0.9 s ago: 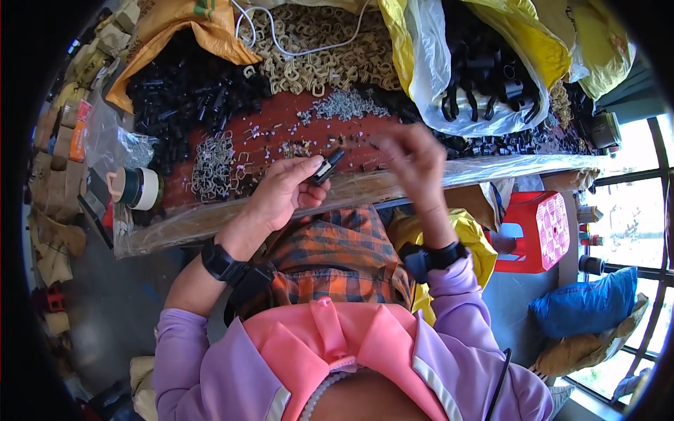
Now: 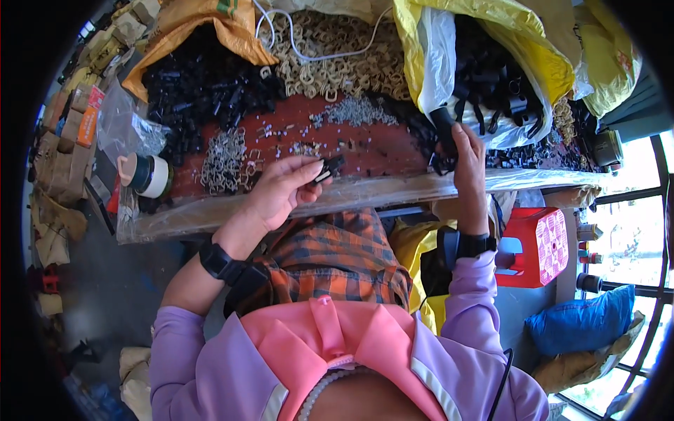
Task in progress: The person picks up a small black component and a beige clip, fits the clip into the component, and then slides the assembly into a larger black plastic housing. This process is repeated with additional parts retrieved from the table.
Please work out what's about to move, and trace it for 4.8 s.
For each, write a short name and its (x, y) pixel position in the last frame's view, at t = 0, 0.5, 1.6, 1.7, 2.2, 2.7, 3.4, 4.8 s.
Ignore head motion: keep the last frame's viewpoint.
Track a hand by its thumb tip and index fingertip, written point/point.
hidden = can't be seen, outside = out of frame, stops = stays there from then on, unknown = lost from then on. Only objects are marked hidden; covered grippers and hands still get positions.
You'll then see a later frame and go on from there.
small black component with beige clip: (326, 169) (330, 191) hidden hidden hidden hidden hidden hidden
black cylindrical housing with strap: (444, 131) (372, 202) (372, 238) (373, 238) (441, 249) (355, 235) (357, 251) (359, 252)
left hand: (315, 164)/(324, 165) (349, 198)/(349, 193) (361, 212)/(365, 203) (363, 215)/(368, 207) (346, 189)/(354, 186) (347, 157)/(377, 174) (351, 157)/(391, 165) (376, 186)/(405, 196)
right hand: (456, 125)/(444, 129) (387, 174)/(370, 201) (360, 264)/(346, 205) (364, 252)/(356, 207) (445, 249)/(444, 220) (343, 259)/(339, 201) (349, 271)/(340, 225) (367, 268)/(355, 227)

